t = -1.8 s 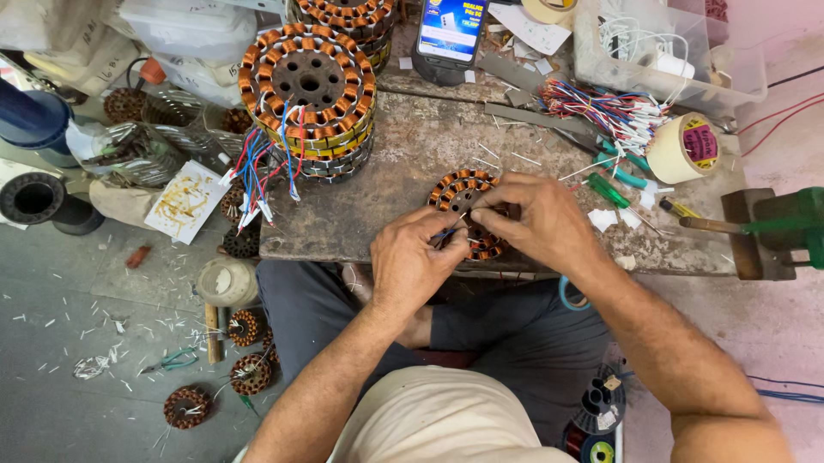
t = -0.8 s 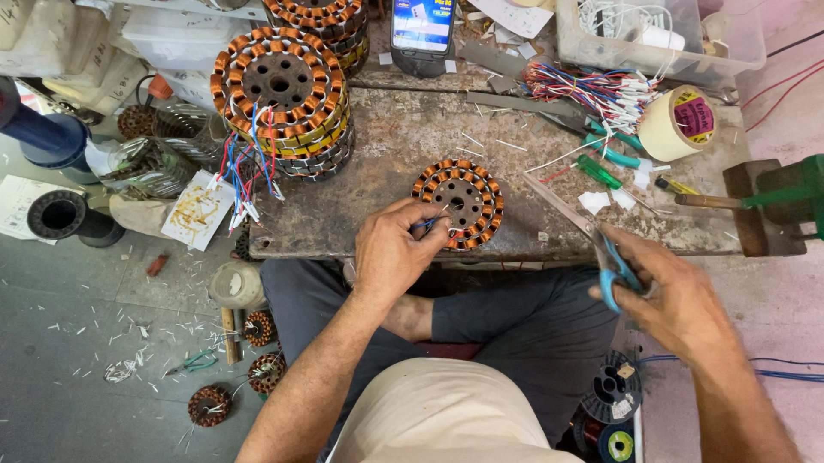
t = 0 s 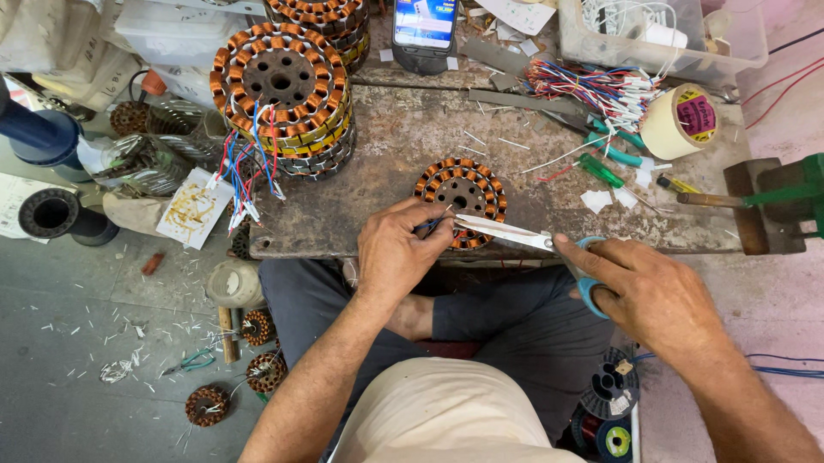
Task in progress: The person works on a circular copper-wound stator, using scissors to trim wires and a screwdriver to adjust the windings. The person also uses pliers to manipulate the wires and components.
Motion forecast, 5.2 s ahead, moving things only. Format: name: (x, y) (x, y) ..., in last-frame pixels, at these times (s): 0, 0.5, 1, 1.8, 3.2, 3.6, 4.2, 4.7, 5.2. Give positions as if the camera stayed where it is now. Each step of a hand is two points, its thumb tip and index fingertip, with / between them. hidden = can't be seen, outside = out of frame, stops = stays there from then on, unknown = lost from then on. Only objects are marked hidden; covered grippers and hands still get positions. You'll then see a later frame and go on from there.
blue-handled scissors: (547, 242) (547, 241) (549, 244) (553, 206) (539, 195) stops
right hand: (589, 298)/(558, 236) (595, 295)/(557, 235) (597, 300)/(559, 239) (576, 260)/(555, 208) (471, 223)/(472, 209) (471, 228)/(476, 230) (471, 235)/(469, 213) (478, 223)/(479, 236) (476, 235)/(481, 222)

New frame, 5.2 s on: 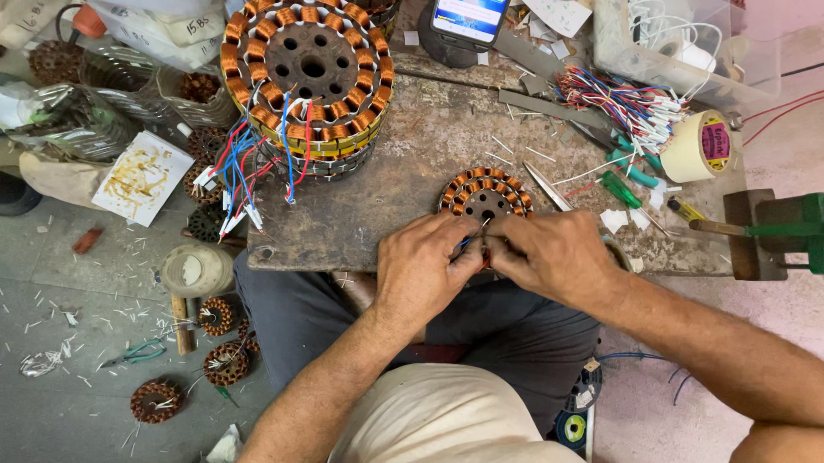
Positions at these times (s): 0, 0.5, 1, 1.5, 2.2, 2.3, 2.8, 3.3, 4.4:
left hand: (478, 247)/(473, 226) (478, 245)/(474, 224) (476, 240)/(470, 224) (471, 245)/(470, 220) (470, 242)/(467, 220) (470, 245)/(467, 225) (447, 244)/(449, 222) (436, 232)/(434, 206) (450, 240)/(456, 220)
right hand: (493, 248)/(499, 235) (513, 254)/(497, 233) (485, 239)/(485, 234) (491, 250)/(495, 232) (492, 248)/(491, 229) (488, 236)/(491, 227) (490, 236)/(489, 218) (487, 243)/(475, 222) (480, 223)/(480, 209)

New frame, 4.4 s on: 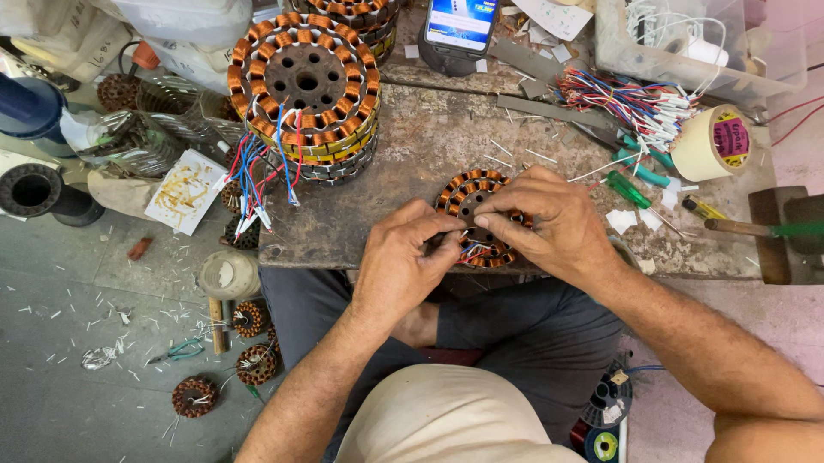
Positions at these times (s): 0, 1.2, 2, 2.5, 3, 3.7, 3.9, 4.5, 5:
right hand: (483, 225)/(483, 211) (482, 223)/(479, 213) (473, 227)/(474, 217) (473, 231)/(477, 219) (473, 230)/(478, 219) (475, 246)/(478, 233) (474, 231)/(481, 220) (473, 237)/(477, 224) (475, 245)/(480, 230)

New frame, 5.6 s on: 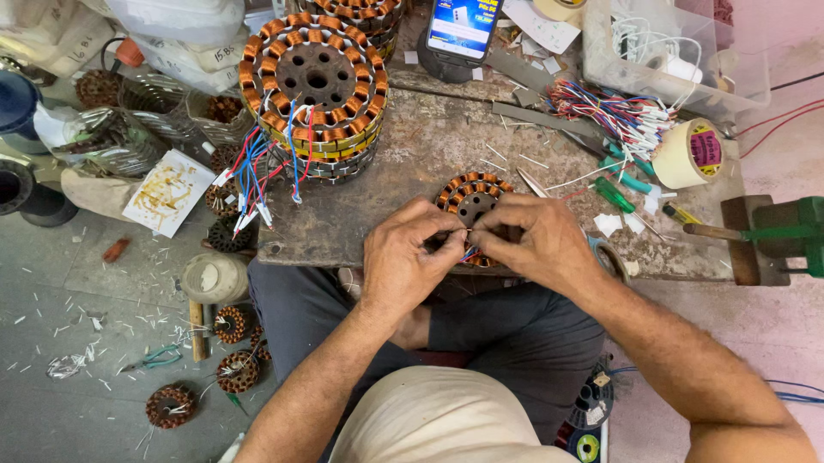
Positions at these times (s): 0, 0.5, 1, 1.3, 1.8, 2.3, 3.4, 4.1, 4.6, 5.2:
blue-handled scissors: (573, 224) (573, 224) (573, 224) (573, 224) (573, 224) (573, 224) (595, 253) (565, 251) (566, 250) (572, 249)
left hand: (462, 235)/(460, 225) (459, 236)/(459, 225) (458, 238)/(459, 224) (459, 236)/(458, 225) (460, 239)/(460, 227) (464, 240)/(465, 225) (470, 237)/(467, 225) (465, 238)/(467, 225) (467, 240)/(467, 226) (465, 213)/(461, 208)
right hand: (475, 238)/(477, 227) (476, 243)/(478, 232) (478, 246)/(480, 235) (474, 243)/(478, 231) (481, 248)/(482, 237) (540, 245)/(543, 229) (616, 305)/(611, 242) (598, 301)/(571, 243) (602, 301)/(573, 244) (606, 304)/(583, 242)

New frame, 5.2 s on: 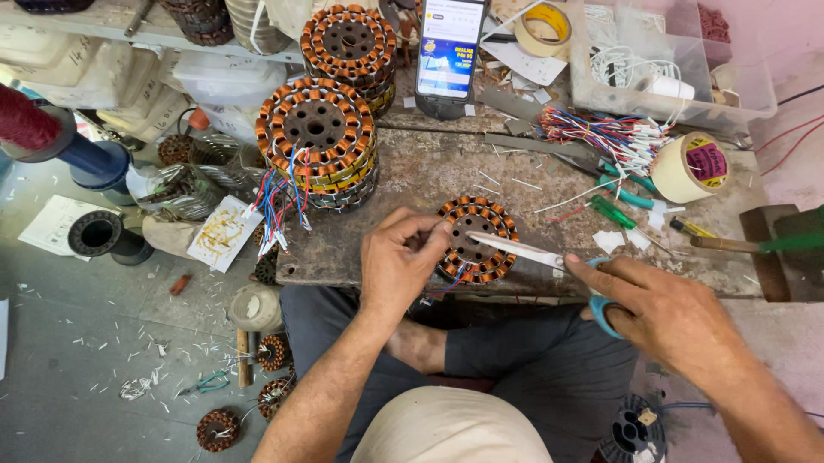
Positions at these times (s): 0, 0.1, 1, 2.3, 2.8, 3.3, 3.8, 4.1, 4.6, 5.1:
blue-handled scissors: (563, 262) (575, 251) (553, 249) stops
copper-wound stator with wire leads: (472, 239) (471, 238) (468, 236) (460, 240) stops
left hand: (445, 228)/(443, 224) (423, 202)/(416, 201) (446, 258)/(440, 247) (440, 268)/(436, 256) stops
right hand: (601, 317)/(569, 255) (606, 313)/(584, 246) (494, 265)/(493, 247) (458, 268)/(461, 255) (473, 273)/(452, 255) (460, 271)/(459, 255) (468, 262)/(469, 264) (479, 277)/(458, 257) (463, 267)/(462, 247) (475, 250)/(479, 257)

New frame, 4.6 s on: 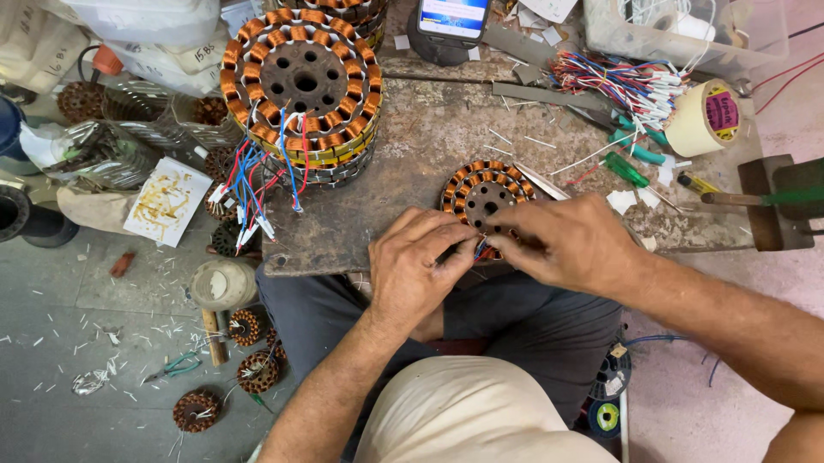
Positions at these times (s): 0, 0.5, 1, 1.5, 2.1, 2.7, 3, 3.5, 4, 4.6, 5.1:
copper-wound stator with wire leads: (489, 208) (494, 210) (515, 210) (514, 209) (511, 218) (497, 223) (510, 241) (415, 280) (340, 278) (295, 84) (306, 60)
left hand: (469, 242)/(467, 229) (471, 241)/(472, 229) (469, 235)/(471, 211) (472, 230)/(472, 209) (516, 294)/(483, 187) (503, 275)/(488, 165) (528, 293)/(467, 176) (335, 357)/(394, 215) (386, 361)/(221, 205) (346, 150)/(202, 5) (350, 137)/outside
right hand: (499, 243)/(497, 220) (508, 221)/(508, 227) (542, 259)/(546, 221) (543, 234)/(552, 224) (530, 282)/(587, 195) (517, 282)/(576, 201) (518, 279)/(571, 191) (511, 270)/(565, 189) (510, 273)/(558, 193) (508, 272)/(550, 196) (511, 268)/(550, 192)

